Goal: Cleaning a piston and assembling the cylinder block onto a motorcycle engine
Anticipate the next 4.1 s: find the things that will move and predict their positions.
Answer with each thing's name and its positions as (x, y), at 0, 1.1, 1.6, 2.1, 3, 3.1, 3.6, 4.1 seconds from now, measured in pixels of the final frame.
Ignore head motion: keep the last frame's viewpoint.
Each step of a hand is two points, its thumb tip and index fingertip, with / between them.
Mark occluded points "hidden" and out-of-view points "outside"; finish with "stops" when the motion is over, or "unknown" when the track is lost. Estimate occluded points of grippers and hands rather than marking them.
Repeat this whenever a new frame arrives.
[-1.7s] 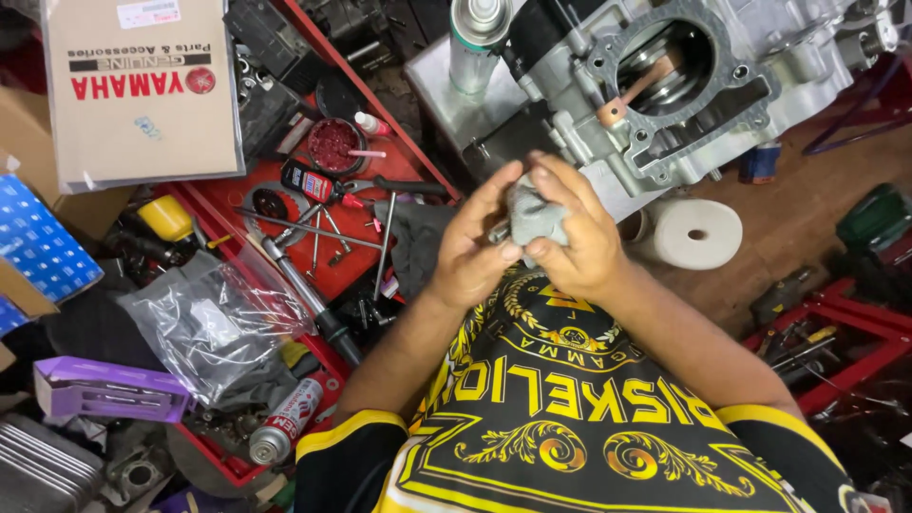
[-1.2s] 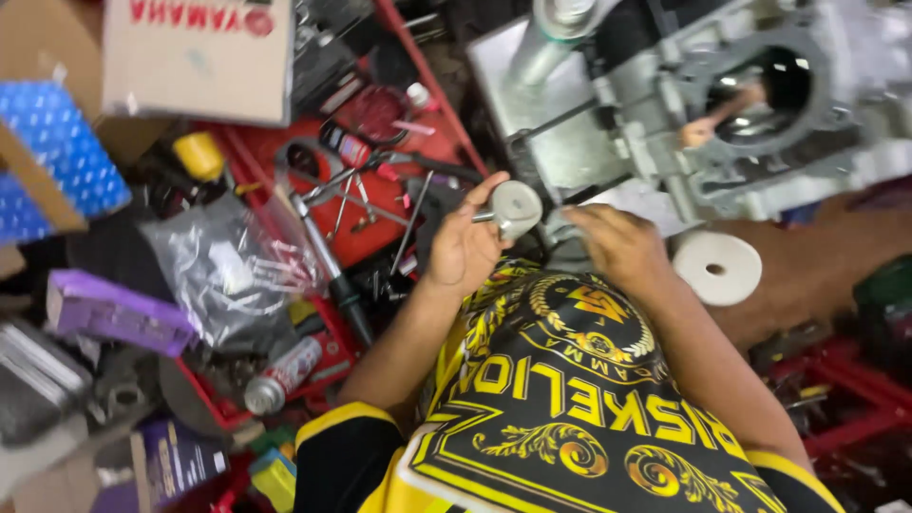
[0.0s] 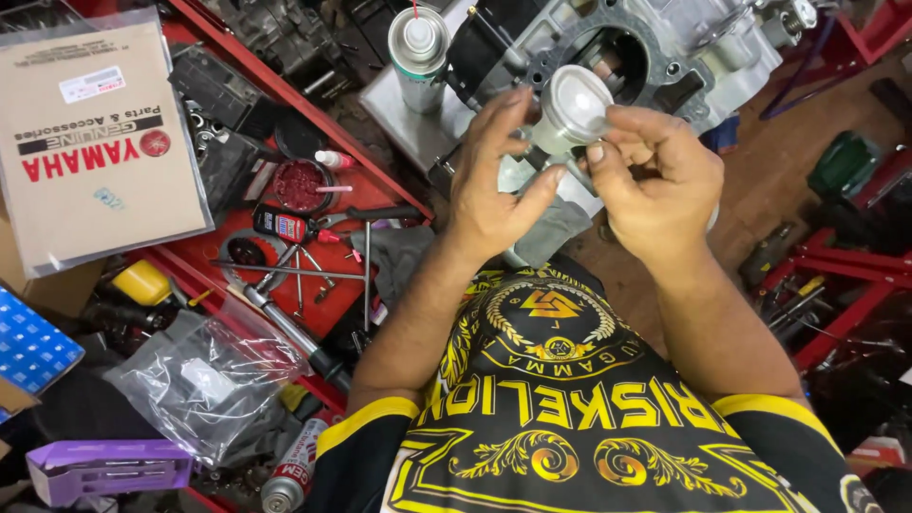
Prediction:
silver piston: (573, 110) (547, 133) (552, 124) (540, 124) (545, 147) stops
steel piston pin: (522, 134) (598, 155) (606, 152) hidden hidden hidden hidden hidden
left hand: (561, 168)/(521, 106) (538, 169)/(503, 141) (536, 159)/(493, 130) (527, 167)/(485, 138) (528, 278)/(496, 274) (556, 280)/(526, 276) (814, 169)/(776, 129) outside/(824, 41)
right hand: (591, 144)/(610, 118) (601, 172)/(614, 167) (607, 179)/(588, 153) (611, 175)/(590, 146) (813, 7)/(814, 5) (811, 7)/(812, 10) outside outside

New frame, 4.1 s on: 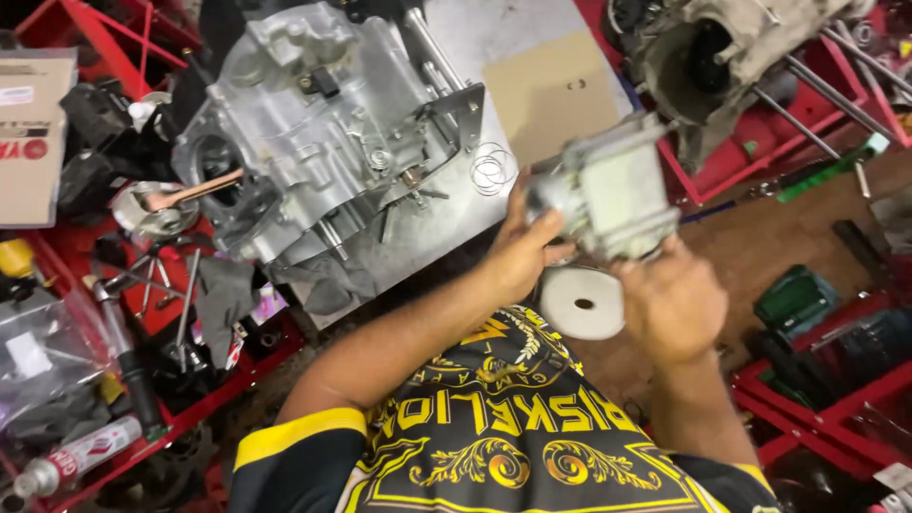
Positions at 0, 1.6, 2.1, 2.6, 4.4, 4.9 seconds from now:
silver piston: (152, 209) (185, 175) (192, 184) (190, 192) (151, 179) (151, 179)
aluminium cylinder block: (604, 192) hidden (235, 135) (170, 188) (176, 208) (218, 194)
left hand: (567, 214)/(525, 173) (221, 211)/(155, 160) (240, 213)/(145, 132) (247, 216)/(142, 134) (297, 291)/(180, 166) (325, 296)/(195, 151)

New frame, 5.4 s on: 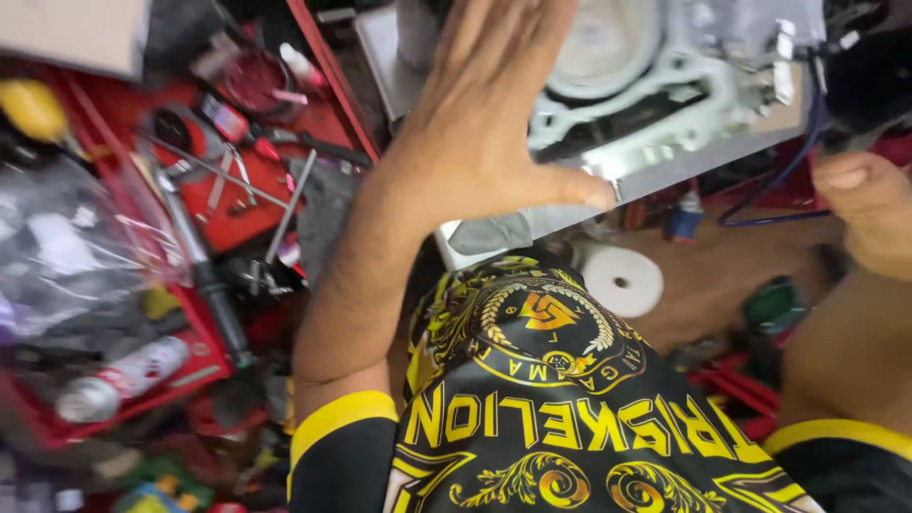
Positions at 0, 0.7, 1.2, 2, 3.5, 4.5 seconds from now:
aluminium cylinder block: (634, 78) (606, 100) (641, 87) (634, 86) (639, 97) (626, 103)
left hand: (609, 207)/outside (596, 157)/outside (583, 185)/outside (582, 186)/outside (589, 183)/outside (563, 84)/outside

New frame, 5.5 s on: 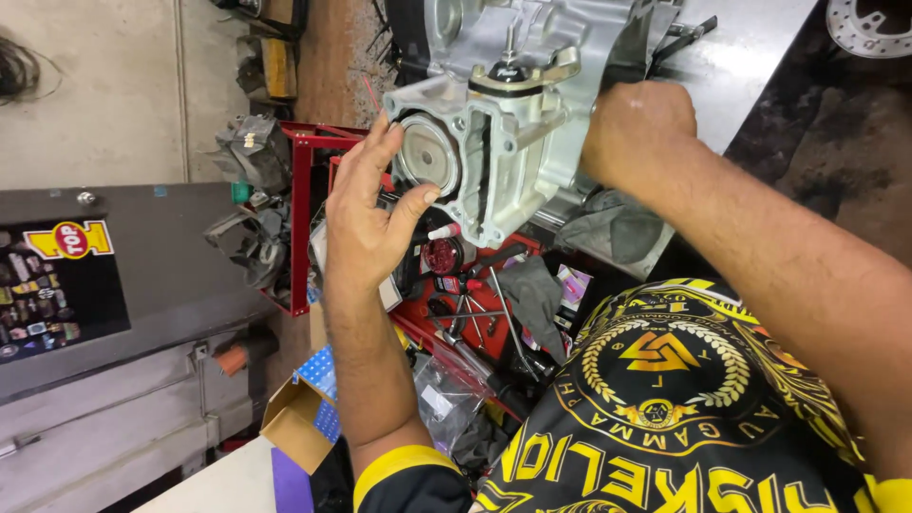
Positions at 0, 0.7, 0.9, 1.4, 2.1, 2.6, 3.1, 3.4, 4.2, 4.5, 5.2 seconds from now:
small grey rag: (613, 227) (613, 227) (613, 227) (613, 227) (613, 227) (613, 227) (613, 227) (613, 227) (613, 227) (635, 215) (786, 276)
left hand: (433, 189)/(396, 130) (433, 189)/(398, 131) (434, 188)/(401, 131) (435, 194)/(404, 136) (438, 188)/(409, 129) (438, 187)/(409, 130) (434, 193)/(407, 132) (436, 188)/(408, 128) (592, 252)/(566, 226) (598, 214)/(596, 202) (770, 326)/(736, 293)
right hand: (606, 142)/(603, 150) (632, 137)/(630, 152) (640, 137)/(633, 149) (639, 131)/(633, 141) (638, 143)/(630, 144) (638, 144)/(629, 148) (636, 153)/(620, 147) (630, 136)/(607, 133) outside outside (903, 260)/(887, 210)

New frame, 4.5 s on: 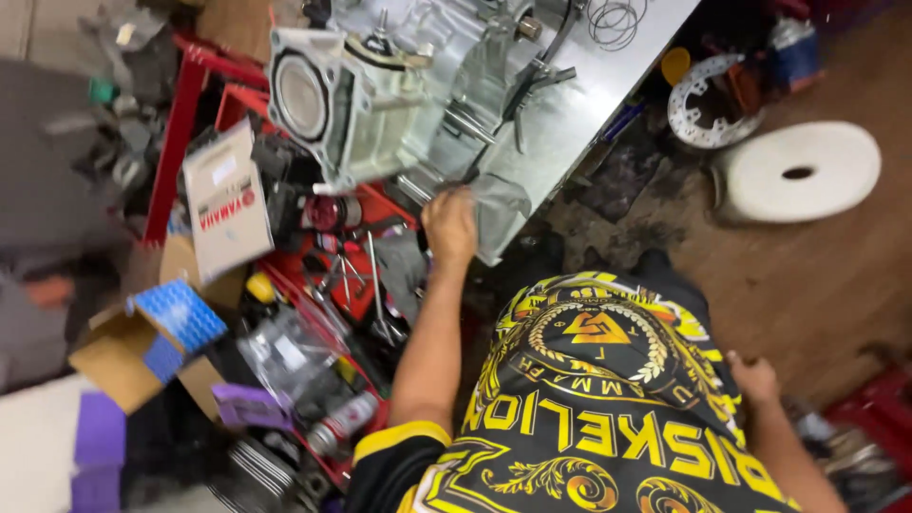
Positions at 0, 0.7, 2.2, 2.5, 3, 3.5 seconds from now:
small grey rag: (494, 211) (579, 276) (560, 374) (539, 308) (670, 231) (607, 230)
left hand: (466, 203)/(467, 193) (563, 314)/(548, 287) (584, 394)/(576, 398) (573, 332)/(573, 328) (659, 267)/(666, 240) (553, 227)/(554, 211)
right hand: (728, 345)/(747, 360) (646, 279)/(644, 241) (579, 398)/(580, 385) (586, 331)/(568, 303) (671, 176)/(672, 221) (643, 217)/(620, 210)

